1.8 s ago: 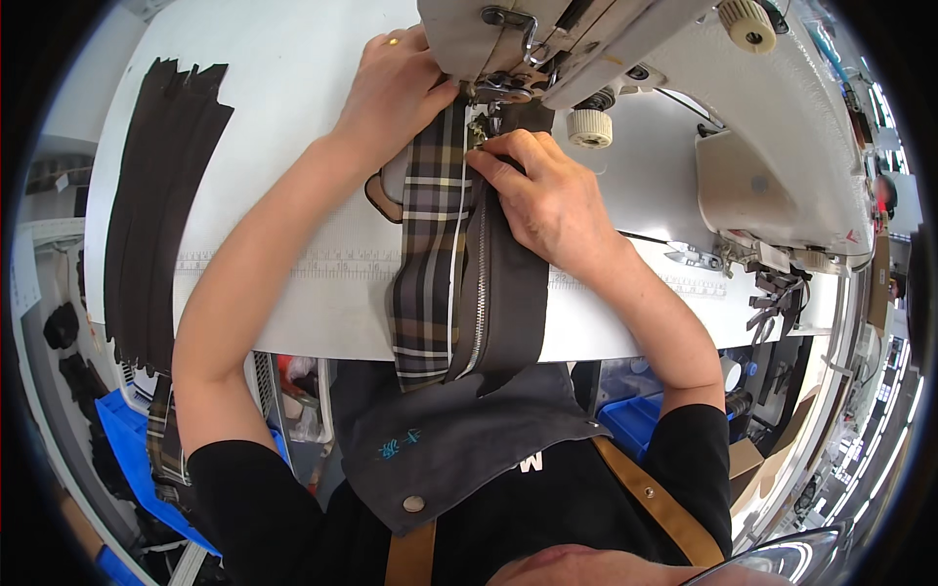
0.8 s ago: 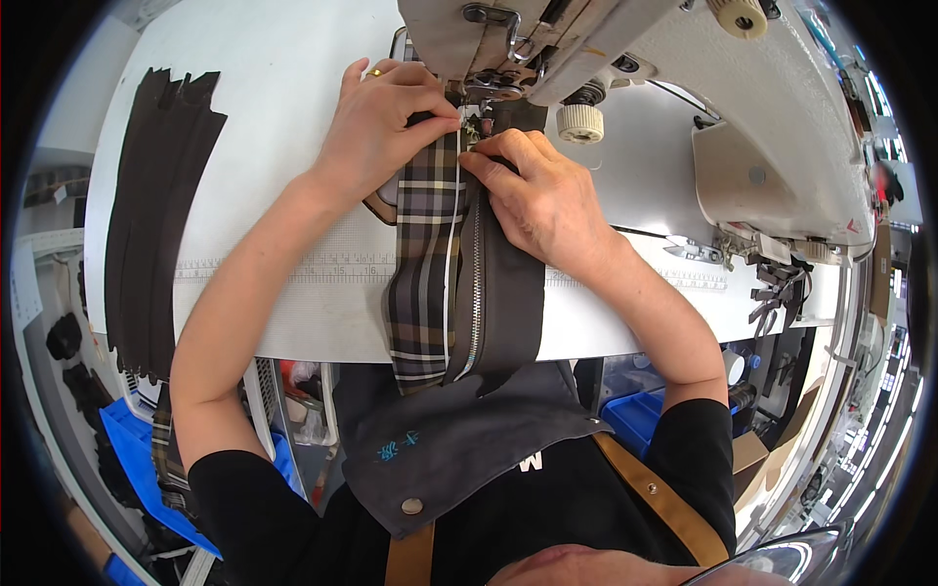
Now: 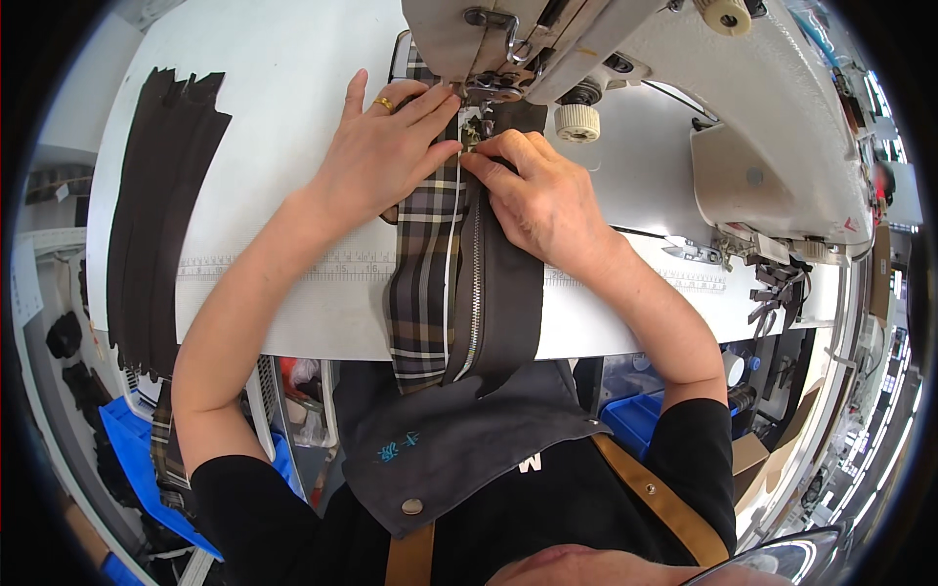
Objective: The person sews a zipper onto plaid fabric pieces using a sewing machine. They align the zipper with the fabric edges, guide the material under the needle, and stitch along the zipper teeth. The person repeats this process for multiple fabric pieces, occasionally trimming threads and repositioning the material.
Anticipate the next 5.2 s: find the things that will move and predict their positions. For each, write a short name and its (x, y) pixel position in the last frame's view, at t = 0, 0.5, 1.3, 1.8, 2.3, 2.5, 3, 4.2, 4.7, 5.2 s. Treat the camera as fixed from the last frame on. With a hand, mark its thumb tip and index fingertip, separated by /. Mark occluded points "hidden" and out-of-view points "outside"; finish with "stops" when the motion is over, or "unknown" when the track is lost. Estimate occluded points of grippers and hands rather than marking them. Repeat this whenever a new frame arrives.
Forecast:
plaid fabric panel with zipper: (456, 234) (455, 237) (458, 238) (457, 237) (457, 233) (460, 229) (463, 211) (459, 217) (456, 237) (460, 237)
dark brown fabric strip: hidden hidden hidden hidden hidden hidden (153, 201) (164, 208) (277, 364) (325, 368)
left hand: (447, 145)/(448, 101) (445, 165)/(455, 135) (439, 228)/(452, 199) (446, 192)/(459, 165) (441, 162)/(457, 138) (454, 158)/(468, 135) (193, 159)/(179, 149) (189, 132)/(183, 131) (321, 337)/(318, 308) (311, 335)/(334, 305)
right hand: (502, 185)/(466, 157) (493, 185)/(471, 161) (488, 185)/(482, 157) (477, 195)/(472, 155) (476, 196)/(471, 154) (487, 195)/(478, 154) (493, 186)/(478, 151) (489, 183)/(478, 150) (483, 180)/(472, 150) (483, 187)/(479, 158)

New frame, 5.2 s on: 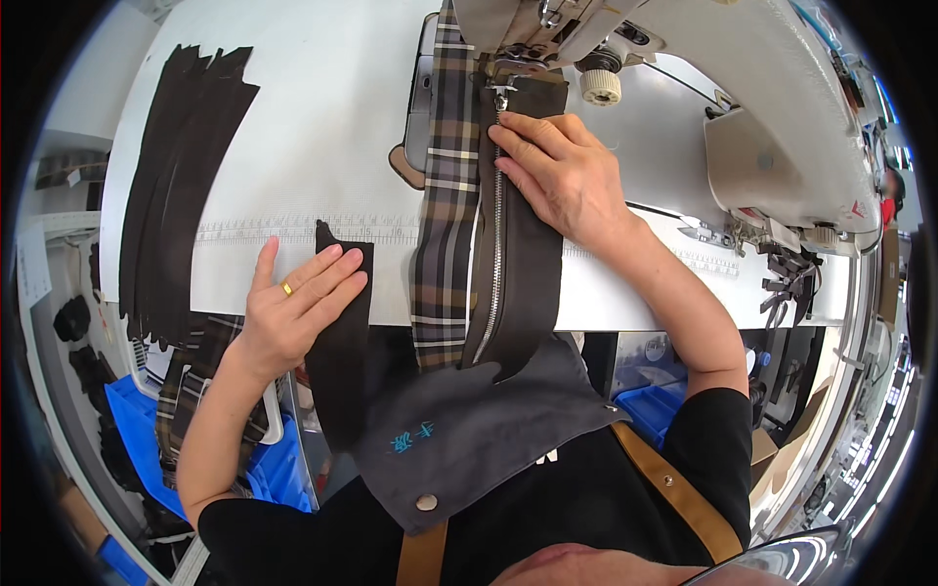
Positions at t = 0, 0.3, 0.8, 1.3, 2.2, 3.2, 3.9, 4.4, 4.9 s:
dark brown fabric strip: (340, 337) (411, 244) (436, 222) (434, 222) (447, 216) (446, 212) (442, 214) (448, 217) (450, 216)
left hand: (328, 304)/(353, 273) (423, 170)/(454, 122) (444, 140)/(475, 120) (444, 139)/(480, 116) (458, 157)/(494, 117) (428, 145)/(487, 114) (446, 152)/(487, 114) (433, 149)/(493, 113) (445, 151)/(493, 114)
right hand: (503, 162)/(501, 134) (503, 165)/(501, 135) (501, 172)/(503, 137) (499, 175)/(503, 136) (499, 179)/(520, 105) (884, 225)/(877, 220) (515, 91)/(504, 77) (544, 94)/(553, 90) (537, 101)/(547, 92)

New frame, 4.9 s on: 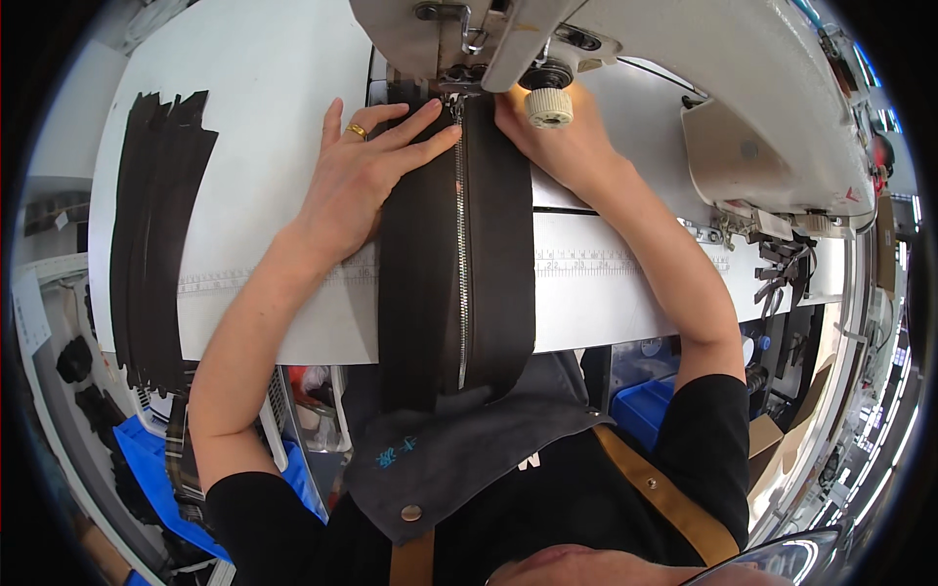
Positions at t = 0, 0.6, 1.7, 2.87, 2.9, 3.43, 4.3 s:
dark brown fabric strip: (418, 246) (420, 248) (417, 248) (420, 246) (420, 246) (419, 247) (402, 257)
left hand: (410, 176)/(454, 131) (398, 168)/(454, 129) (399, 173)/(451, 144) (412, 157)/(450, 125) (411, 157)/(449, 126) (417, 164)/(446, 129) (405, 300)/(434, 277)
right hand: (500, 111)/(510, 101) (495, 76)/(478, 90) (472, 117)/(467, 101) (489, 104)/(482, 84) (490, 107)/(481, 85) (502, 135)/(465, 108) (521, 340)/(486, 280)

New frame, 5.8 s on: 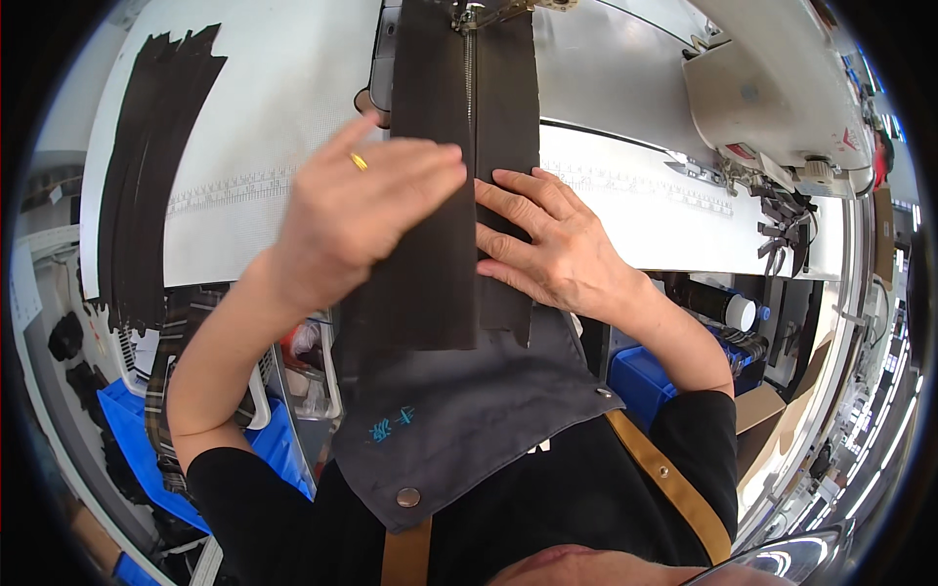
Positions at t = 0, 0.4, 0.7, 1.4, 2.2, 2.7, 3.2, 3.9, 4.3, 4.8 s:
plaid fabric panel with zipper: (475, 168) (470, 163) (468, 157) (468, 152) (468, 144) (467, 123) (466, 98) (462, 76) (461, 80) (454, 75)
dark brown fabric strip: (431, 176) (427, 162) (426, 160) (429, 159) (428, 152) (429, 128) (428, 96) (428, 54) (424, 28) (419, 21)
left hand: (411, 200)/(441, 166) (414, 216)/(446, 197) (411, 145)/(436, 118) (454, 61)/(492, 44) (436, 107)/(452, 63) (440, 112)/(458, 61) (434, 104)/(448, 67) (436, 102)/(450, 60) (433, 94)/(445, 61) (430, 79)/(440, 53)
right hand: (484, 269)/(465, 225) (483, 270)/(462, 217) (484, 276)/(457, 226) (484, 281)/(458, 229) (484, 267)/(459, 219) (491, 257)/(463, 217) (499, 215)/(465, 180) (498, 127)/(460, 98) (502, 87)/(469, 61) (512, 33)/(505, 39)

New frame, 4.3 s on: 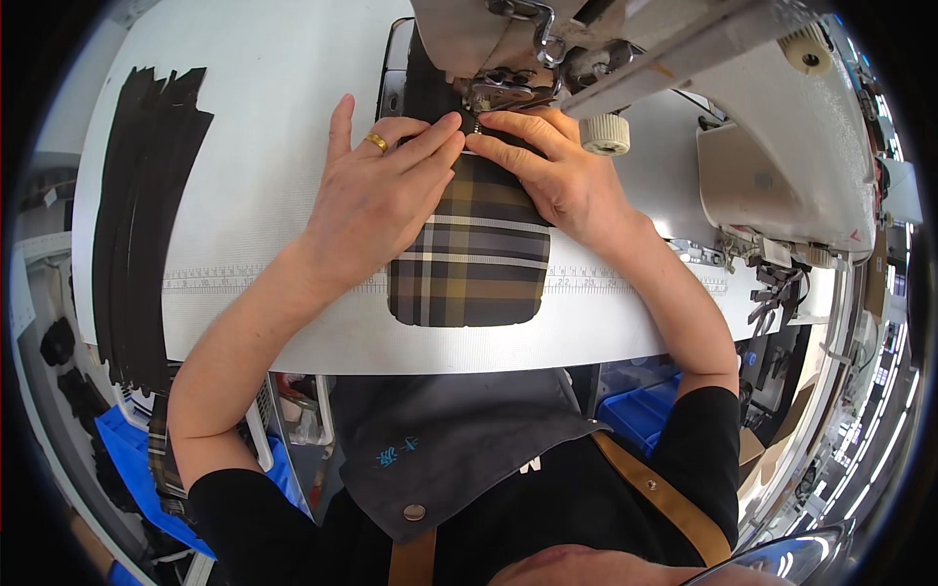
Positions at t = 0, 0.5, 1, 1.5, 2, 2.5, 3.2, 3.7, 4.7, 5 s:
plaid fabric panel with zipper: (469, 161) (461, 156) (452, 164) (449, 161) (418, 146) (436, 163) (454, 165) (453, 163) (453, 156) (457, 151)
left hand: (439, 176)/(453, 139) (436, 157)/(448, 125) (447, 122)/(447, 110) (453, 114)/(449, 107) (443, 104)/(447, 102) (443, 112)/(446, 104) (424, 131)/(450, 122) (432, 128)/(452, 121) (430, 120)/(450, 117) (419, 111)/(434, 99)
right hand: (512, 167)/(479, 141) (529, 115)/(520, 119) (475, 136)/(483, 126) (477, 146)/(494, 134) (451, 168)/(435, 140) (459, 266)/(456, 191) (518, 168)/(486, 136) (514, 165)/(477, 132) (515, 149)/(478, 123) (567, 170)/(545, 133)

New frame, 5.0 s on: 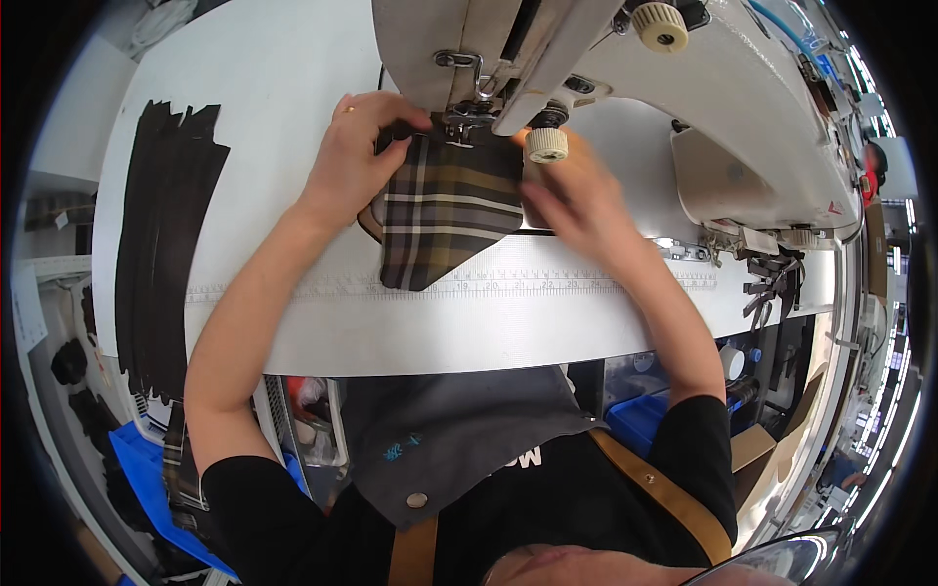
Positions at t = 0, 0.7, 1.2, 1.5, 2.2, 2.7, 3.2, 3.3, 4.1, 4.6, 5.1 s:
plaid fabric panel with zipper: (447, 176) (374, 216) (363, 254) (364, 250) (199, 359) (221, 560) (221, 560) (221, 560) (221, 560) hidden hidden
dark brown fabric strip: hidden (313, 211) (313, 274) (316, 270) (181, 365) hidden hidden hidden hidden hidden hidden
metal thread snips: (680, 251) (661, 249) (490, 246) (508, 214) (692, 246) stops
plaid fabric panel with white-edged slit: hidden hidden (209, 457) (209, 457) (209, 457) (214, 447) (171, 487) (173, 457) (384, 261) (407, 241) (455, 239)
left hand: (408, 142)/(420, 130) (399, 292)/(397, 290) (402, 377)/(400, 379) (407, 383)/(408, 374) (194, 367)/(207, 368) (219, 403)/(203, 394) (139, 481)/(139, 475) (173, 462)/(166, 450) (328, 162)/(325, 138) (380, 149)/(384, 134) (439, 203)/(443, 166)
right hand: (544, 184)/(521, 152) (648, 267)/(654, 239) (511, 271)/(513, 252) (532, 241)/(536, 219) (530, 282)/(515, 239) (606, 211)/(599, 188) (598, 229)/(591, 201) (558, 269)/(548, 227) (476, 284)/(452, 228) (475, 181)/(444, 164) (497, 146)/(501, 140)

